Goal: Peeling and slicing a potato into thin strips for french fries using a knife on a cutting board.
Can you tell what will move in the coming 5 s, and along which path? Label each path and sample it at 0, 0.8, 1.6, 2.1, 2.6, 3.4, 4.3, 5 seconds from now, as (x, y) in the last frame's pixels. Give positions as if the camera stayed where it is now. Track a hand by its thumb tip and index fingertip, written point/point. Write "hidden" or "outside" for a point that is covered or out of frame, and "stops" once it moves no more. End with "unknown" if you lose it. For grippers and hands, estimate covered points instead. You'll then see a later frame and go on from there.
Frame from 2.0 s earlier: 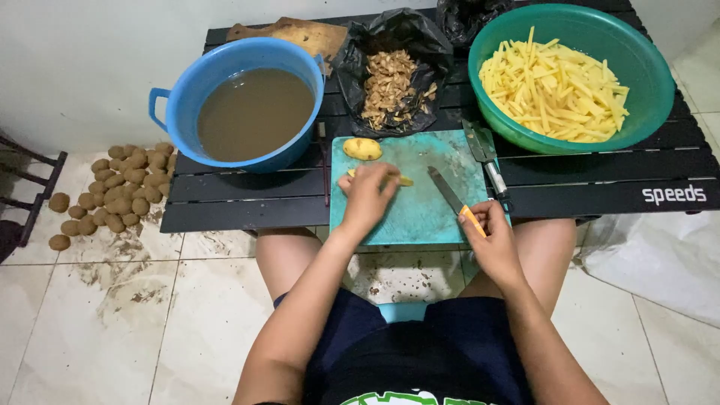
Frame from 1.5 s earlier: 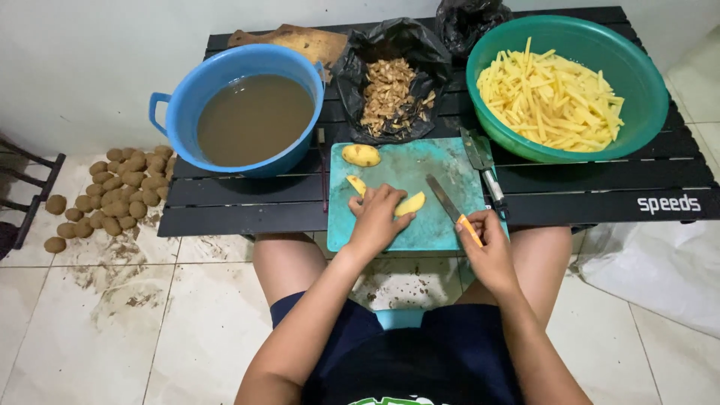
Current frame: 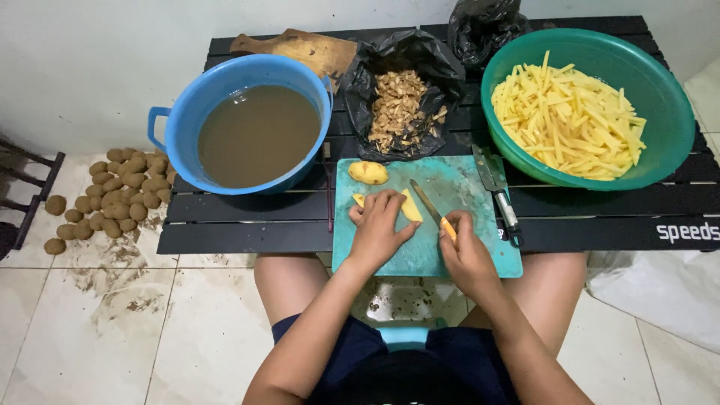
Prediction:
orange-handled knife: (433, 210) (422, 206) (446, 241) (453, 242) (433, 218) (422, 205) (466, 234) (420, 208)
right hand: (445, 234)/(447, 224) (437, 226)/(431, 206) (465, 262)/(456, 247) (469, 263)/(467, 246) (447, 242)/(445, 233) (442, 231)/(429, 212) (483, 257)/(476, 239) (434, 228)/(430, 220)

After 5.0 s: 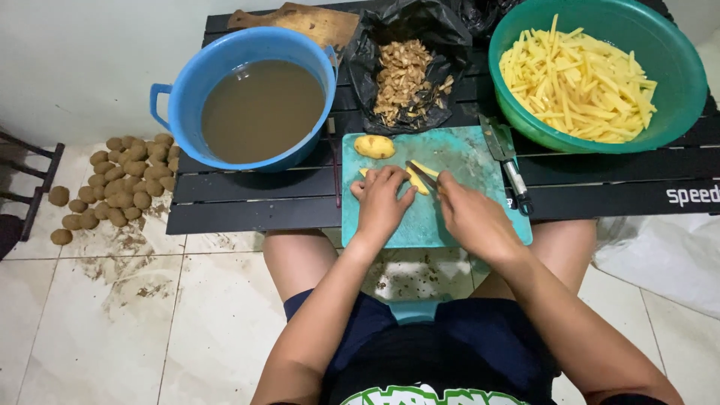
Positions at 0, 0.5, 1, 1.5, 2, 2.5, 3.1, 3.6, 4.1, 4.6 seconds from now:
orange-handled knife: (429, 180) (434, 190) (453, 216) (471, 198) (480, 203) (485, 211) (474, 217) (454, 229) (451, 230) (463, 226)
peeled potato slice: (416, 181) (416, 182) (416, 182) (414, 183) (412, 184) (419, 188) (428, 192) (429, 195) (428, 196) (422, 202)
left hand: (415, 188)/(408, 180) (415, 186)/(406, 179) (415, 186)/(406, 179) (404, 185)/(412, 176) (408, 181)/(403, 170) (424, 184)/(420, 178) (433, 199)/(425, 196) stops
right hand: (443, 199)/(438, 191) (455, 211)/(445, 198) (480, 237)/(462, 211) (484, 218)/(483, 204) (491, 221)/(491, 209) (489, 230)/(499, 217) (479, 242)/(483, 224) (463, 246)/(457, 238) (458, 248)/(454, 240) (466, 244)/(467, 233)

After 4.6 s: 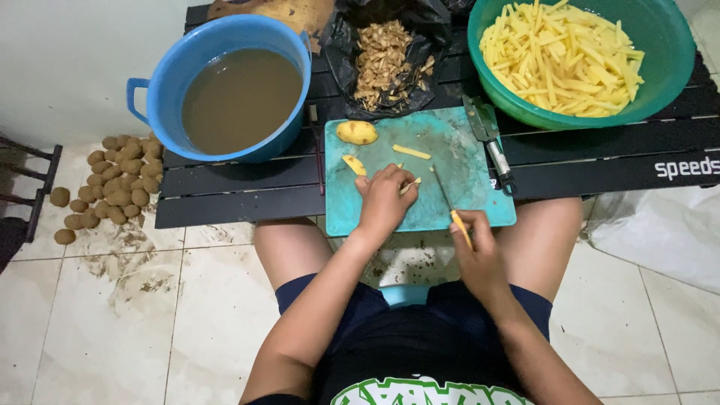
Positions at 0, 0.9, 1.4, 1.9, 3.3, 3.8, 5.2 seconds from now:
orange-handled knife: (451, 208) (447, 211) (429, 226) (431, 229) (450, 205) (457, 207) (464, 208)
peeled potato slice: (409, 186) (390, 172) stops
left hand: (418, 187)/(412, 183) (398, 195)/(397, 190) (406, 195)/(404, 192) (408, 194)/(404, 195) (407, 196)/(403, 195) (420, 184)/(415, 180) (410, 175)/(415, 165)
right hand: (455, 227)/(456, 215) (458, 233)/(456, 220) (433, 244)/(433, 231) (437, 247)/(436, 233) (457, 223)/(454, 208) (474, 219)/(469, 210) (486, 215)/(481, 209)

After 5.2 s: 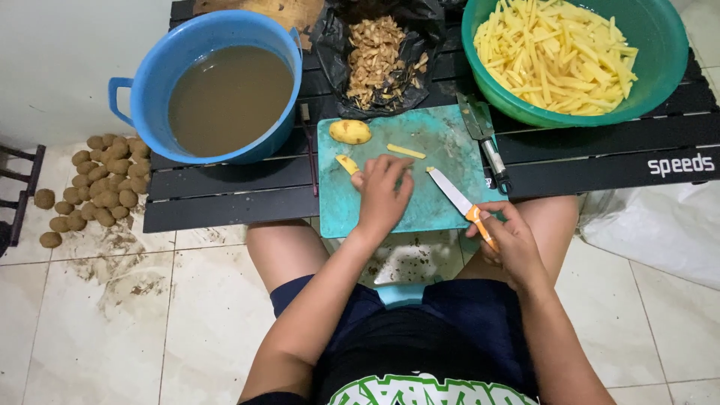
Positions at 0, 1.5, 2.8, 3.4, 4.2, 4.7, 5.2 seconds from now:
orange-handled knife: (464, 206) (449, 182) (447, 181) (418, 222) (418, 221) (416, 221) (411, 215)
left hand: (409, 173)/(414, 163) (400, 205)/(396, 193) (391, 185)/(386, 173) (396, 199)/(394, 196) stops
right hand: (486, 213)/(480, 207) (462, 196)/(461, 184) (458, 196)/(458, 185) (425, 242)/(425, 228) (425, 241)/(424, 230) (424, 240)/(421, 229) (416, 234)/(414, 227)

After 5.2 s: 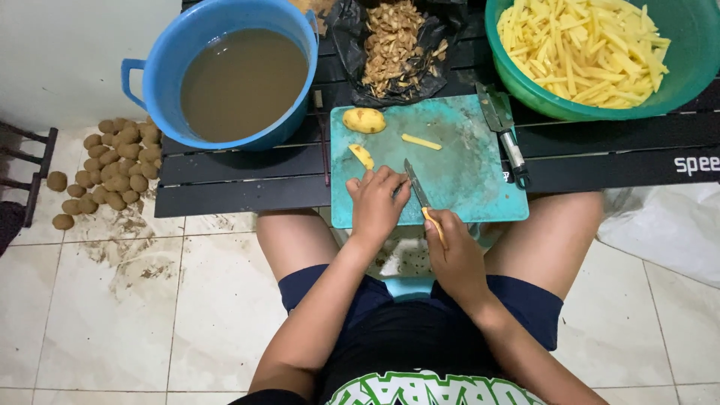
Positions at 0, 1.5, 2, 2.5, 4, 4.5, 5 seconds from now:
orange-handled knife: (424, 204) (446, 206) (454, 207) (453, 206) (432, 219) (432, 218) (465, 213)
peeled potato slice: hidden (407, 173) (399, 187) (402, 186) (404, 193) stops
left hand: (408, 183)/(406, 180) (406, 180)/(404, 175) (392, 180)/(405, 182) (402, 195)/(396, 186) (411, 196)/(403, 194) stops
right hand: (429, 223)/(427, 216) (452, 226)/(451, 220) (464, 229)/(461, 222) (461, 227)/(458, 219) (439, 242)/(440, 230) (435, 241)/(436, 230) (465, 235)/(469, 224)

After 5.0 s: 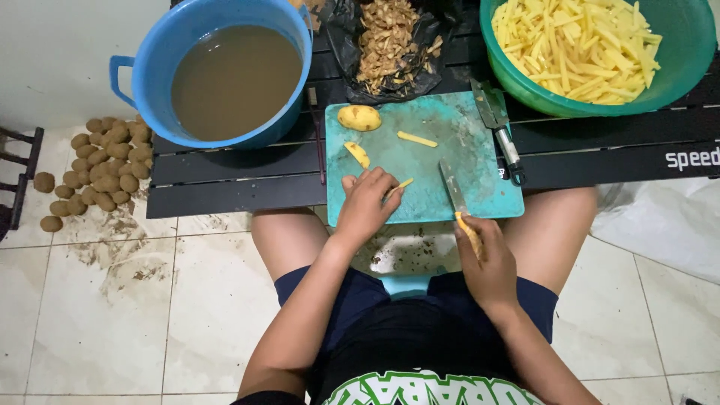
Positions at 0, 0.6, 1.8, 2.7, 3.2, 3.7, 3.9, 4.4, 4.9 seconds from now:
orange-handled knife: (459, 208) (414, 89) (443, 167) (453, 194) (482, 199) (481, 204) (477, 204) (485, 201) (487, 202)
peeled potato slice: (401, 186) (403, 184) (409, 184) (393, 180) (504, 77) hidden hidden hidden hidden
thin potato strip: (417, 139) (417, 139) (417, 139) (417, 139) (426, 142) (433, 145) (431, 146) (423, 130) (421, 150)
left hand: (403, 192)/(396, 189) (405, 190)/(396, 188) (403, 187)/(401, 184) (397, 187)/(391, 179) (495, 84)/(490, 80) (422, 144)/(427, 136) (423, 150)/(422, 144) (412, 135)/(411, 134) (416, 158)/(414, 150)
right hand: (459, 231)/(463, 219) (429, 102)/(428, 91) (448, 199)/(450, 176) (472, 212)/(467, 196) (503, 223)/(499, 211) (503, 229)/(497, 216) (499, 226)/(492, 215) (509, 224)/(501, 213) (510, 226)/(502, 213)

